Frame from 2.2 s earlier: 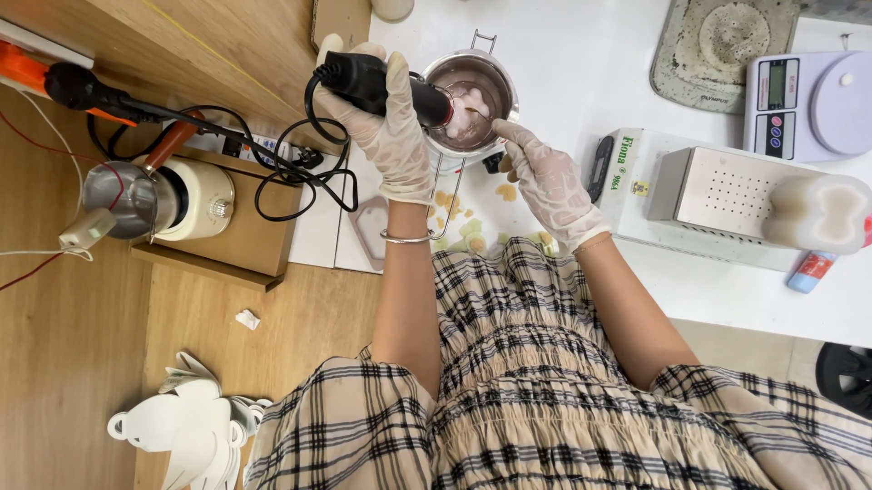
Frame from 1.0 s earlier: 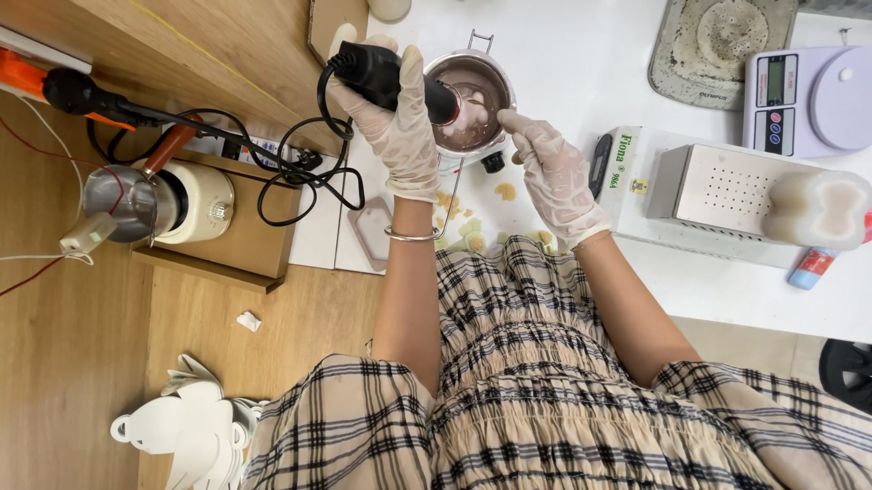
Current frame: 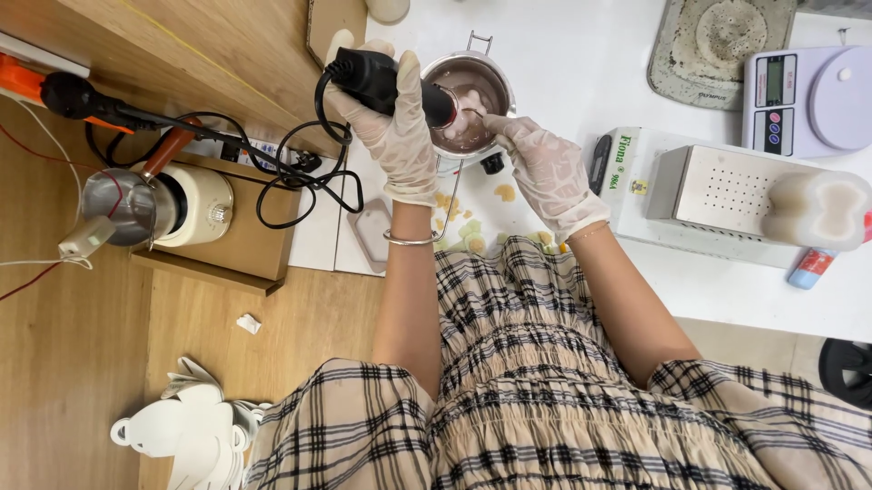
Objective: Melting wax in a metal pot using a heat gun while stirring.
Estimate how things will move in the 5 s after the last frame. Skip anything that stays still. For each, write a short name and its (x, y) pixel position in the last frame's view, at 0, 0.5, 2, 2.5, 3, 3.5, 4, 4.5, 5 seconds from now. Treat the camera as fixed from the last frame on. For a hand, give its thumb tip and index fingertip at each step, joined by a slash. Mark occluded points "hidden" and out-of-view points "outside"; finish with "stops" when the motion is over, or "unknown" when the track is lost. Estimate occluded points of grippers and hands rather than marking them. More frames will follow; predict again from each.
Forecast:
black corded heat gun: (388, 87) (388, 86) (387, 92) (384, 90) (381, 84) (380, 91) (378, 96) (378, 97) (370, 92)
thin gold stirring spoon: (478, 117) (497, 102) (508, 110) (508, 114) (494, 124) (490, 122) (483, 121) (472, 123) (472, 119)
left hand: (412, 66)/(363, 57) (412, 65)/(354, 51) (411, 66)/(343, 47) (409, 64)/(340, 46) (410, 59)/(340, 43) (409, 62)/(338, 50) (410, 67)/(337, 56) (406, 67)/(332, 56) (401, 64)/(328, 50)
right hand: (501, 138)/(487, 120) (520, 127)/(509, 109) (530, 131)/(519, 113) (541, 121)/(526, 110) (531, 137)/(512, 127) (536, 128)/(514, 126) (515, 130)/(500, 127) (492, 140)/(483, 131) (487, 138)/(482, 132)

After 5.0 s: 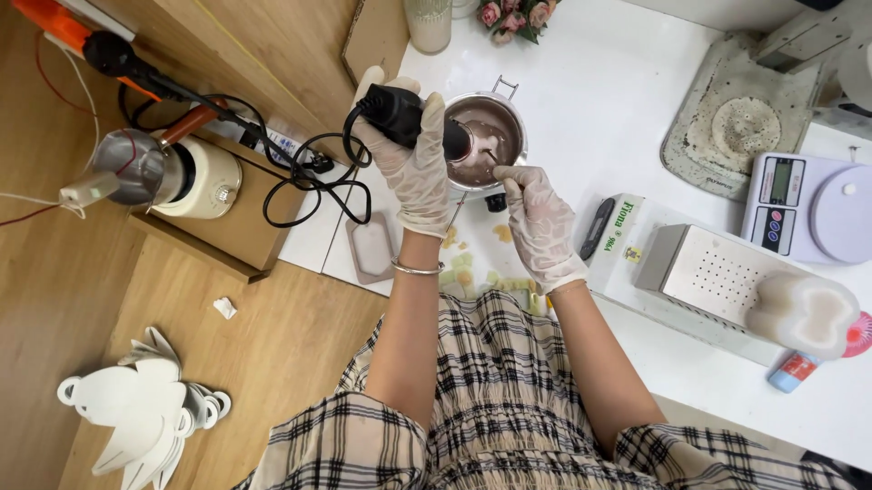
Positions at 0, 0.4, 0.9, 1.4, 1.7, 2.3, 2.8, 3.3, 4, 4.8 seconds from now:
left hand: (441, 103)/(377, 76) (450, 106)/(386, 74) (454, 114)/(391, 82) (451, 111)/(388, 79) (451, 112)/(391, 80) stops
right hand: (505, 182)/(501, 176) (499, 181)/(498, 176) (501, 181)/(498, 179) (502, 180)/(497, 178) (526, 177)/(513, 172) stops

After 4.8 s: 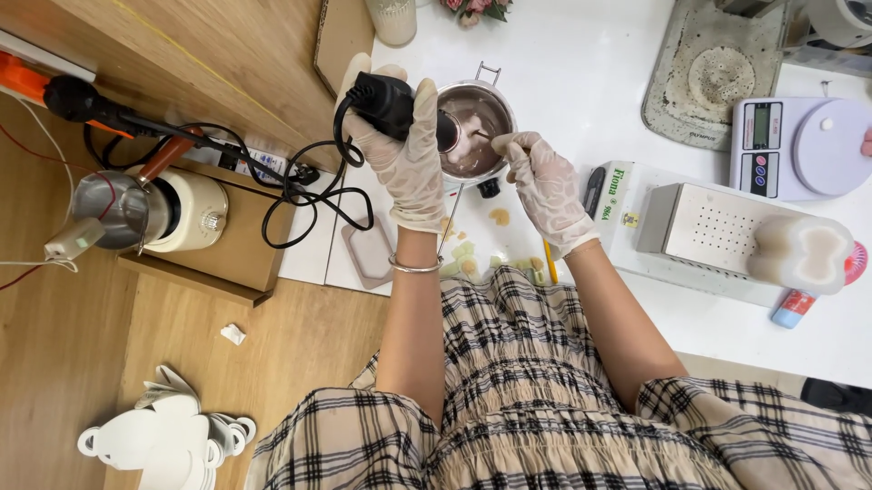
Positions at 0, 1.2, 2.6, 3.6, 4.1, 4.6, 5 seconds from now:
right hand: (507, 147)/(500, 147) (505, 149)/(499, 147) (516, 148)/(507, 145) (527, 157)/(514, 147) stops

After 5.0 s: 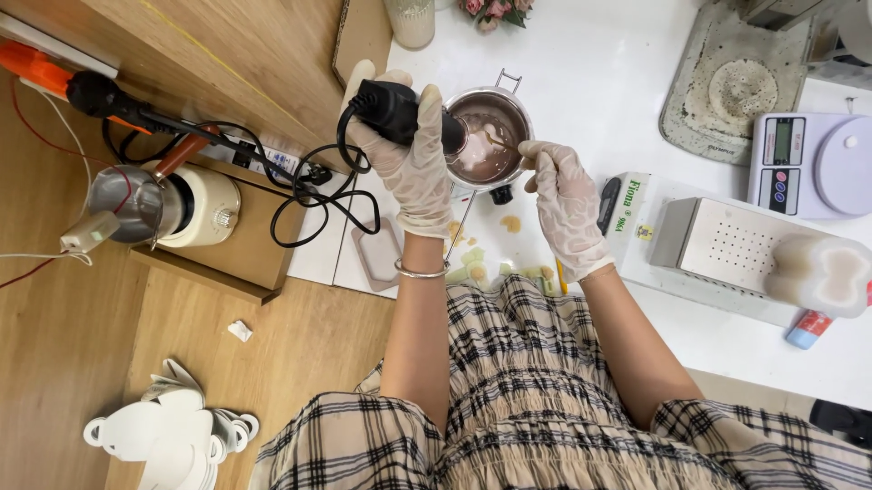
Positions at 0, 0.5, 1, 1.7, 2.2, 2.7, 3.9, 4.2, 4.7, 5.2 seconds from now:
thin gold stirring spoon: (508, 147) (503, 148) (526, 142) (521, 149) (521, 145) (514, 153) (504, 147) (510, 144) (515, 152) (508, 160)
right hand: (540, 158)/(526, 149) (535, 155)/(521, 152) (557, 147)/(543, 143) (549, 151)/(535, 149) (552, 150)/(537, 147) (543, 156)/(529, 153) (531, 163)/(519, 156) (542, 161)/(528, 150) (536, 166)/(523, 151) (531, 165)/(515, 156)

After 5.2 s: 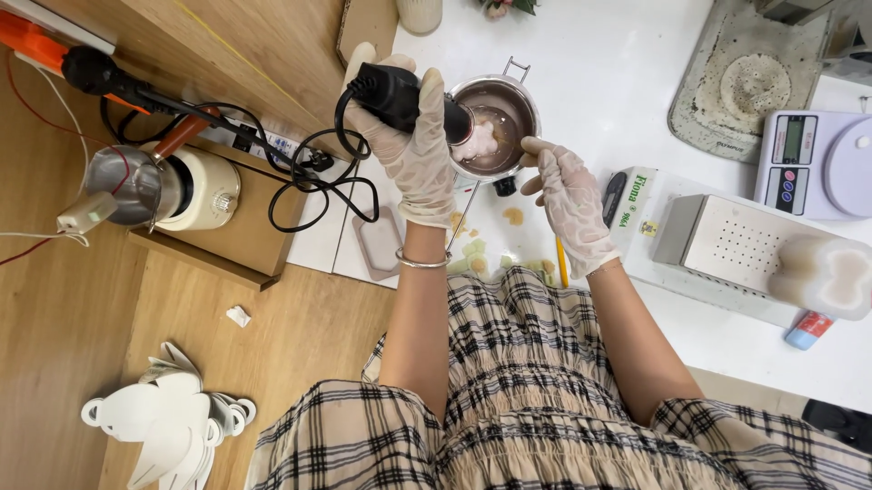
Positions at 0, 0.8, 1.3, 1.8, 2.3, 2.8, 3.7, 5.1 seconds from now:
black corded heat gun: (405, 102) (399, 103) (399, 106) (407, 104) (416, 101) (406, 99) (408, 97) (420, 90)
left hand: (441, 80)/(368, 54) (437, 83)/(363, 56) (434, 86)/(364, 58) (442, 86)/(374, 60) (450, 85)/(384, 58) (443, 80)/(377, 57) (446, 81)/(386, 57) (462, 76)/(414, 57)
right hand: (542, 153)/(525, 144) (549, 150)/(540, 132) (545, 153)/(539, 135) (541, 155)/(528, 142) stops

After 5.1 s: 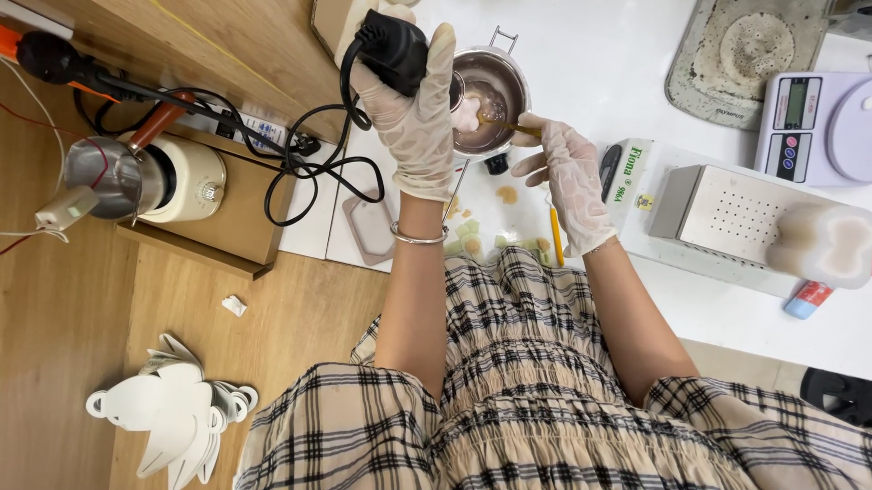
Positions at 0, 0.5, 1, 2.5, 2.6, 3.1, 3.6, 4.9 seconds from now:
black corded heat gun: (405, 61) (401, 64) (403, 65) (405, 62) (397, 62) (379, 62) (393, 63) (401, 61)
left hand: (448, 45)/(396, 25) (443, 50)/(386, 30) (444, 52)/(392, 32) (448, 45)/(382, 16) (442, 45)/(378, 19) (416, 41)/(346, 19) (435, 48)/(369, 21) (446, 50)/(388, 30)

